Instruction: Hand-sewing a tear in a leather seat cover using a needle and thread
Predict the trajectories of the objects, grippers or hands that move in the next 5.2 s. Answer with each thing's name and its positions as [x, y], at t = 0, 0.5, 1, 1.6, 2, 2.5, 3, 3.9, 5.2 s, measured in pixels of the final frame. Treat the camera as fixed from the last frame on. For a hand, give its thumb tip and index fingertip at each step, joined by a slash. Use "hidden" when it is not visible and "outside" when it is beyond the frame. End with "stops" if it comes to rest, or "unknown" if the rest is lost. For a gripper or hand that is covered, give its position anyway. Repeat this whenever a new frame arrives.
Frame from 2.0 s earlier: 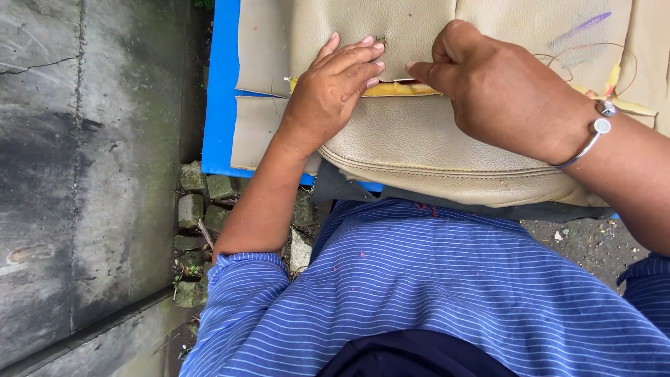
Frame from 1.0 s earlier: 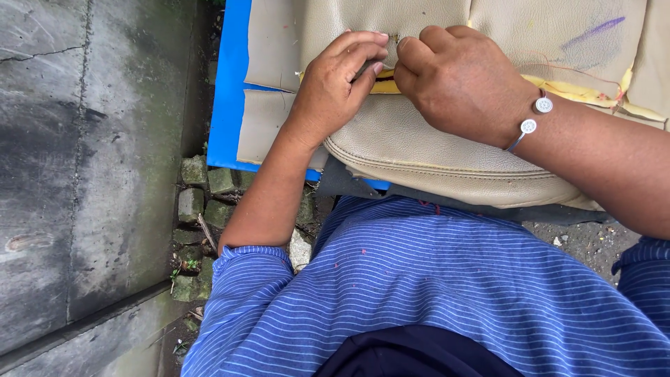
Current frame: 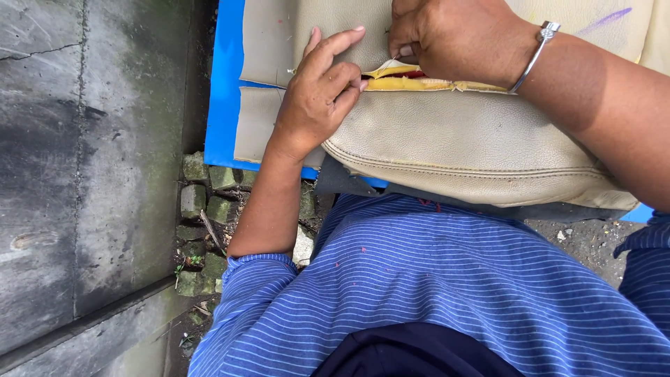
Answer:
metal sewing needle with thread: [394, 58] [392, 59] [394, 57] [396, 58] [403, 56] [386, 69] [381, 74] [295, 64] [389, 36]
left hand: [365, 79]/[356, 83] [367, 83]/[359, 88] [367, 70]/[364, 74] [376, 65]/[369, 67] [379, 66]/[369, 67] [376, 68]/[369, 68] [372, 94]/[355, 85] [302, 61]/[300, 57] [333, 79]/[330, 61]
right hand: [409, 52]/[412, 63] [413, 58]/[408, 59] [401, 52]/[395, 56] [420, 53]/[391, 50] [451, 44]/[428, 41] [425, 52]/[422, 59] [409, 60]/[404, 67] [360, 80]/[329, 51] [424, 35]/[415, 45]

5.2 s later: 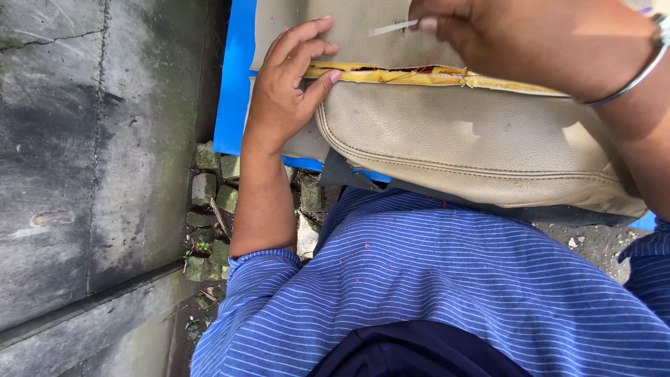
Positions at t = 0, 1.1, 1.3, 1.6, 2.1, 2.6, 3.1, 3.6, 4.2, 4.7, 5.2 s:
metal sewing needle with thread: [395, 27] [352, 68] [355, 65] [359, 56] [360, 54] [355, 60] [346, 82] hidden hidden [349, 55] hidden
left hand: [338, 70]/[335, 51] [337, 66]/[338, 56] [333, 70]/[340, 58] [329, 74]/[329, 73] [334, 64]/[334, 62] [327, 74]/[321, 77] [330, 68]/[326, 71] [329, 65]/[326, 67] [318, 59]/[322, 53] [320, 58]/[325, 44] [321, 57]/[328, 38]
right hand: [430, 27]/[421, 38] [382, 64]/[386, 67] [377, 54]/[370, 59] [374, 48]/[369, 51] [380, 41]/[374, 50] [378, 49]/[370, 53] [361, 68]/[356, 67] [403, 53]/[399, 58] [352, 54]/[374, 73] [372, 52]/[381, 64] [353, 48]/[371, 67]

